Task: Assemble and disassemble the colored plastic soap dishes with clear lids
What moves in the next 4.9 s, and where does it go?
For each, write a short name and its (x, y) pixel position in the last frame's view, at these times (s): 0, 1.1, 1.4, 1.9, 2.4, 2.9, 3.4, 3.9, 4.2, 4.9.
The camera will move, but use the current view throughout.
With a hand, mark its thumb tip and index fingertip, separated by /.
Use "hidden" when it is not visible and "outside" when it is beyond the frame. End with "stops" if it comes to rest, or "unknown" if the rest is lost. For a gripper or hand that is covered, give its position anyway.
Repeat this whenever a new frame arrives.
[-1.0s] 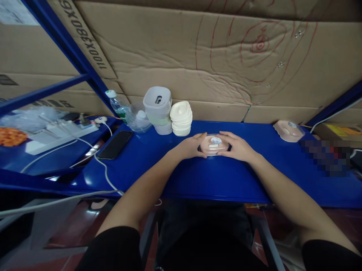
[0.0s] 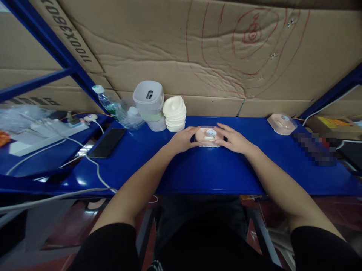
pink soap dish with clear lid: (209, 136) (255, 122) (264, 123) (267, 124) stops
cream soap dish base: (174, 105) (174, 105) (174, 105) (174, 105) (174, 106) (174, 106) (189, 102) (205, 147) stops
left hand: (201, 145)/(200, 127) (201, 149)/(200, 134) (200, 148)/(200, 134) (201, 149)/(200, 134) (183, 120)/(176, 108) (175, 117)/(173, 110) (186, 124)/(187, 118) (199, 141)/(195, 139) (168, 112)/(156, 106) (156, 107)/(142, 97)
right hand: (215, 144)/(212, 127) (239, 124)/(247, 119) (245, 123)/(255, 116) (240, 124)/(246, 118) (234, 129)/(237, 123) (234, 129)/(236, 124) (233, 127)/(235, 121) (215, 141)/(214, 136) stops

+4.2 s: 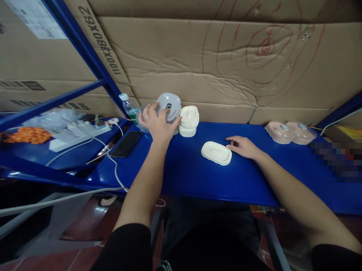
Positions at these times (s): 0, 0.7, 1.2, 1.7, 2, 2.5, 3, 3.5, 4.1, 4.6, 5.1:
gray slotted soap tray: (169, 105) (162, 101) (162, 91) (161, 91) (204, 120) (221, 146) (218, 149) stops
left hand: (182, 118)/(172, 112) (171, 113)/(160, 104) (171, 98)/(158, 91) (170, 100)/(156, 93) (200, 133)/(194, 124) (214, 157)/(215, 136) (214, 163)/(214, 139) (196, 131)/(194, 125) (148, 117)/(140, 116) (143, 118)/(142, 120) (145, 119)/(139, 113)
right hand: (226, 146)/(224, 141) (226, 146)/(224, 141) (226, 146)/(224, 141) (226, 146)/(225, 141) (227, 145)/(226, 133) (224, 159)/(222, 135) (219, 163)/(218, 139) (219, 163)/(216, 140) (221, 163)/(216, 142) stops

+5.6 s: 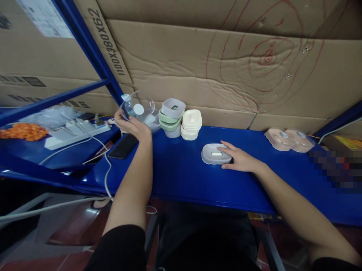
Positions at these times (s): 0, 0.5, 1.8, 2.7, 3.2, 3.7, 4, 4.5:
gray slotted soap tray: (217, 154) (217, 154) (216, 156) (217, 151) (221, 148) (253, 136) (260, 136) (262, 138)
clear lid with round sticker: (137, 108) hidden (218, 150) (218, 148) (222, 145) (254, 132) (260, 133) (263, 135)
right hand: (222, 168)/(217, 148) (232, 158)/(226, 134) (225, 162)/(222, 138) (223, 162)/(219, 140) (226, 157)/(224, 137) (242, 142)/(247, 132) (245, 139)/(254, 133) (233, 145)/(238, 135)

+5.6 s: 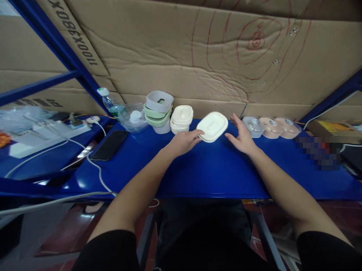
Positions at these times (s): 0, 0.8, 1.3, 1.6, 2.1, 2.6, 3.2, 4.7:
cream soap dish base: (212, 126) (206, 145) (208, 148) (208, 148) hidden hidden hidden hidden
gray slotted soap tray: (159, 100) (161, 102) (192, 107) (209, 139) (207, 143) stops
clear lid with round sticker: (135, 117) (135, 117) (135, 117) (135, 117) (135, 117) (135, 117) (135, 117) (208, 138)
left hand: (199, 139)/(202, 134) (169, 112)/(153, 97) (186, 125)/(175, 112) (200, 150)/(198, 136) (200, 155)/(202, 137) (148, 109)/(141, 105) (128, 121)/(118, 112) (198, 135)/(202, 135)
right hand: (226, 135)/(229, 116) (216, 151)/(211, 142) (217, 145)/(220, 121) (219, 144)/(218, 124) (216, 150)/(212, 135) (217, 152)/(213, 135) (217, 152)/(213, 135) (220, 144)/(216, 127)

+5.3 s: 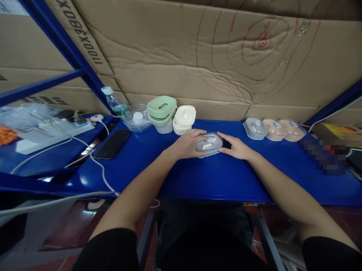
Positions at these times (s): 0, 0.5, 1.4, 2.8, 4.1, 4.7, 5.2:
gray slotted soap tray: (208, 145) (209, 144) (235, 129) (239, 128) stops
clear lid with round sticker: (209, 142) (210, 140) (235, 125) (240, 125) stops
cream soap dish base: (185, 115) (185, 115) (185, 115) (185, 116) (209, 146) (207, 149) (209, 154)
green slotted soap tray: (162, 106) (162, 106) (162, 106) (162, 106) (162, 106) (161, 104) (212, 135)
left hand: (205, 155)/(209, 140) (202, 153)/(208, 138) (203, 142)/(206, 134) (183, 126)/(182, 119) (185, 122)/(180, 116) (165, 115)/(150, 103) (204, 148)/(199, 131)
right hand: (219, 151)/(216, 132) (219, 150)/(215, 133) (224, 140)/(228, 127) (219, 147)/(220, 133) (220, 151)/(218, 148) (218, 155)/(214, 149) (222, 147)/(224, 123)

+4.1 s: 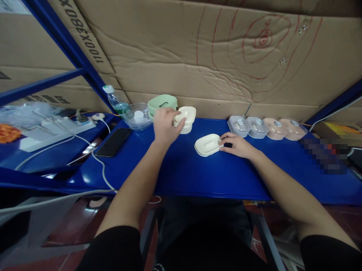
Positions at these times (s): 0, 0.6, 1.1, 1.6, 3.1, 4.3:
green slotted soap tray: (162, 104) (161, 102) (212, 134) (208, 144) stops
clear lid with round sticker: (138, 115) (138, 115) (138, 115) (138, 115) (137, 115) (212, 137)
left hand: (185, 120)/(180, 114) (166, 113)/(151, 101) (204, 146)/(199, 129) (202, 158)/(203, 133) (128, 117)/(118, 113) (203, 137)/(208, 136)
right hand: (220, 149)/(218, 146) (218, 153)/(214, 147) (222, 146)/(224, 122) (217, 152)/(214, 138) (218, 152)/(214, 139) (221, 142)/(216, 130)

